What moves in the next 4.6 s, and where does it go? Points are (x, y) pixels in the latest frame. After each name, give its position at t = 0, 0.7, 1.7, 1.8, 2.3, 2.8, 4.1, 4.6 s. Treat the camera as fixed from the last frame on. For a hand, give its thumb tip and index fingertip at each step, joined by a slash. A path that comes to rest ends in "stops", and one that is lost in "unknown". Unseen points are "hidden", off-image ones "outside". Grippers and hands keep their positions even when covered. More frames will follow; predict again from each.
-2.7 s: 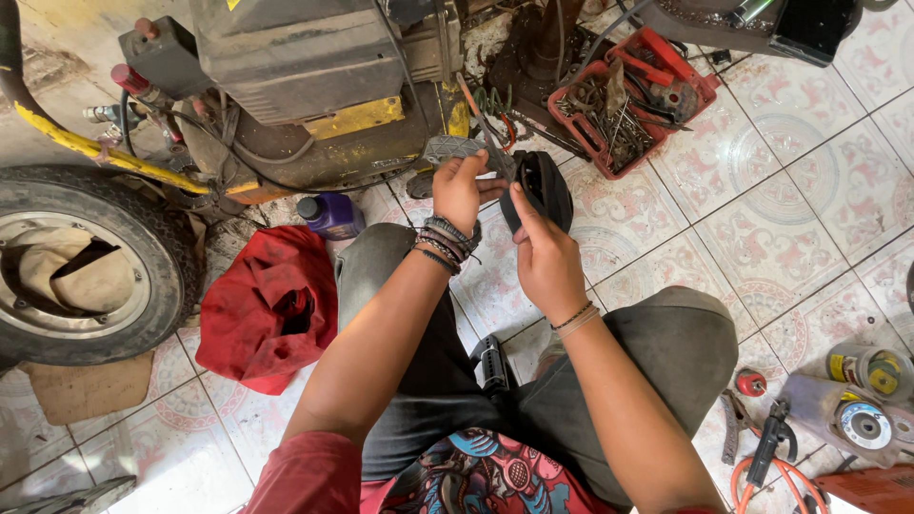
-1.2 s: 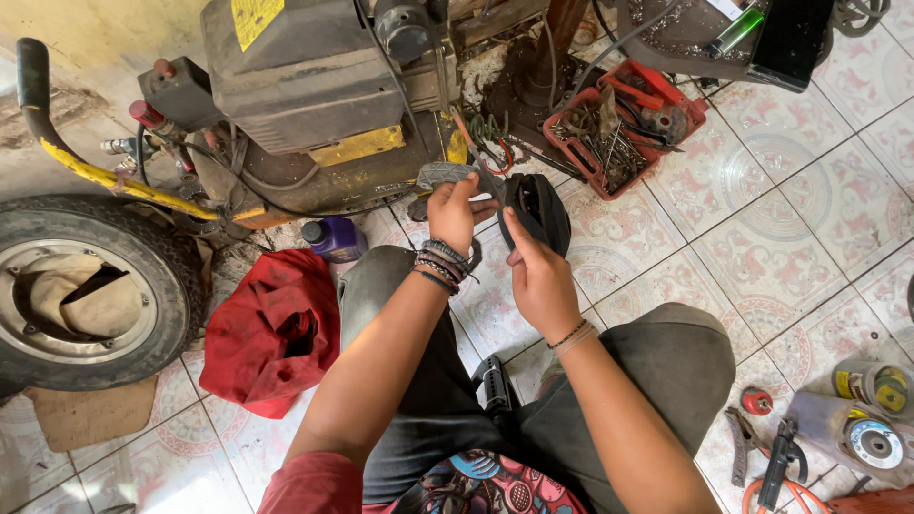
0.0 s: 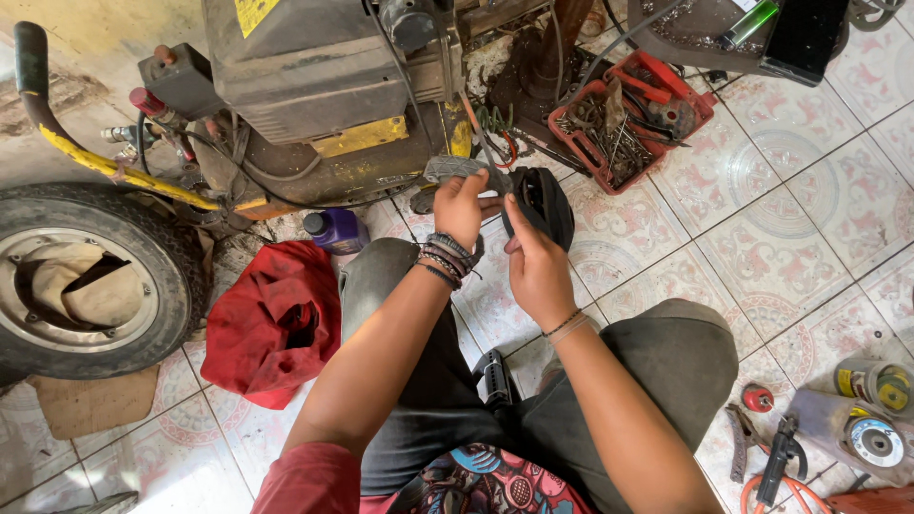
curved grey brake shoe: (464, 168) (471, 172) (467, 170) (458, 166) (459, 167) (460, 166) (479, 174) (480, 177)
left hand: (484, 170)/(488, 186) (492, 175)/(496, 192) (483, 171)/(489, 186) (474, 165)/(481, 182) (474, 165)/(480, 182) (478, 166)/(483, 182) (505, 184)/(508, 196) (506, 184)/(508, 200)

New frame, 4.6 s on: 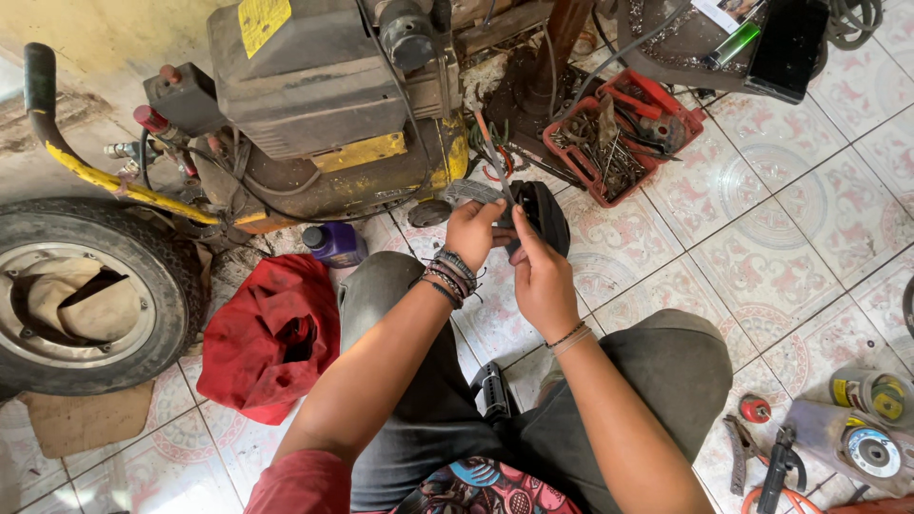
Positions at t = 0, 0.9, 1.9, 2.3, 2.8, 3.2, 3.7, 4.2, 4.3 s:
curved grey brake shoe: (477, 193) (471, 191) (475, 195) (468, 191) (461, 189) stops
left hand: (502, 200)/(504, 215) (497, 197)/(499, 212) (502, 200)/(502, 214) (490, 193)/(491, 209) (480, 188)/(484, 204) stops

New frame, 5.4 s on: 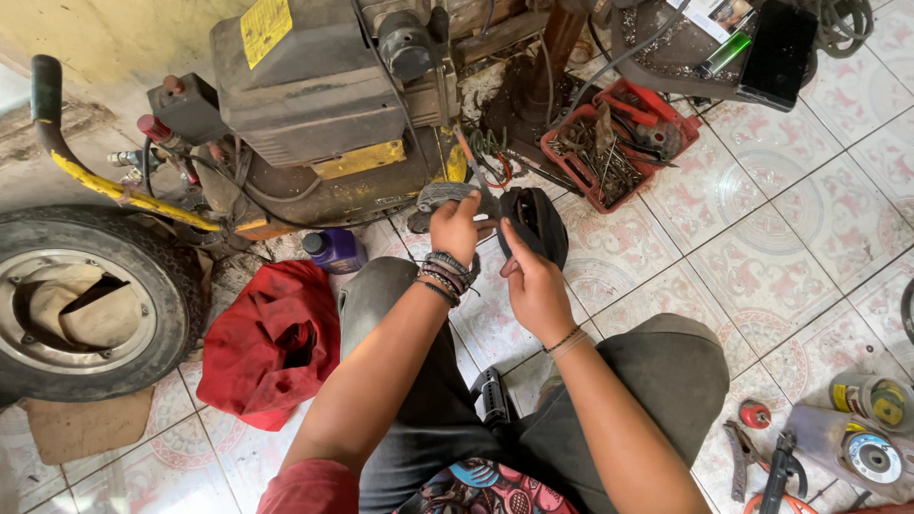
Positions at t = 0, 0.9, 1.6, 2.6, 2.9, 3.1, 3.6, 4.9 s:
left hand: (476, 194)/(480, 208) (482, 196)/(486, 212) (477, 192)/(482, 207) (481, 193)/(485, 208) (473, 191)/(478, 205) (467, 188)/(472, 202) (457, 183)/(463, 199) (480, 195)/(483, 209)

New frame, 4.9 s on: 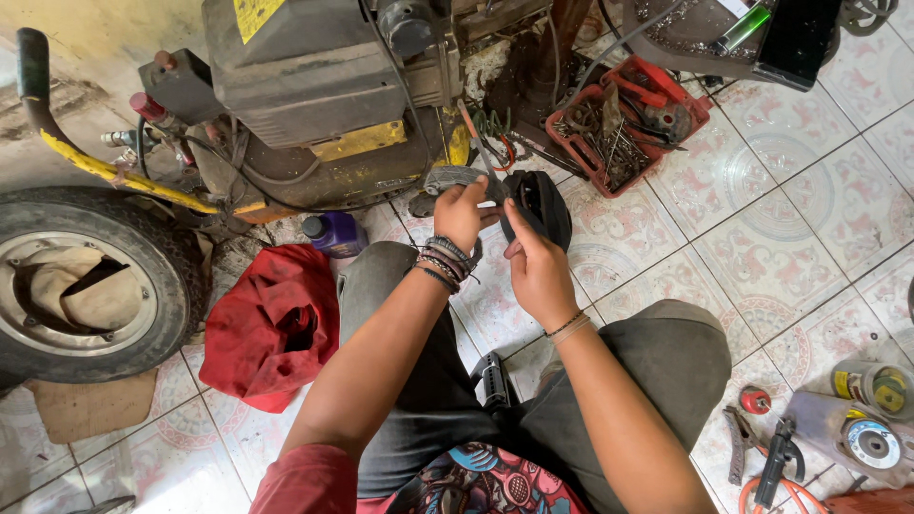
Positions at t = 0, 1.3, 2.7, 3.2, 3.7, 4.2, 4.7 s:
left hand: (483, 177)/(485, 192) (462, 165)/(469, 181) (474, 167)/(480, 179) (472, 165)/(479, 178) (471, 167)/(477, 180) (473, 168)/(479, 182) (478, 171)/(483, 182)

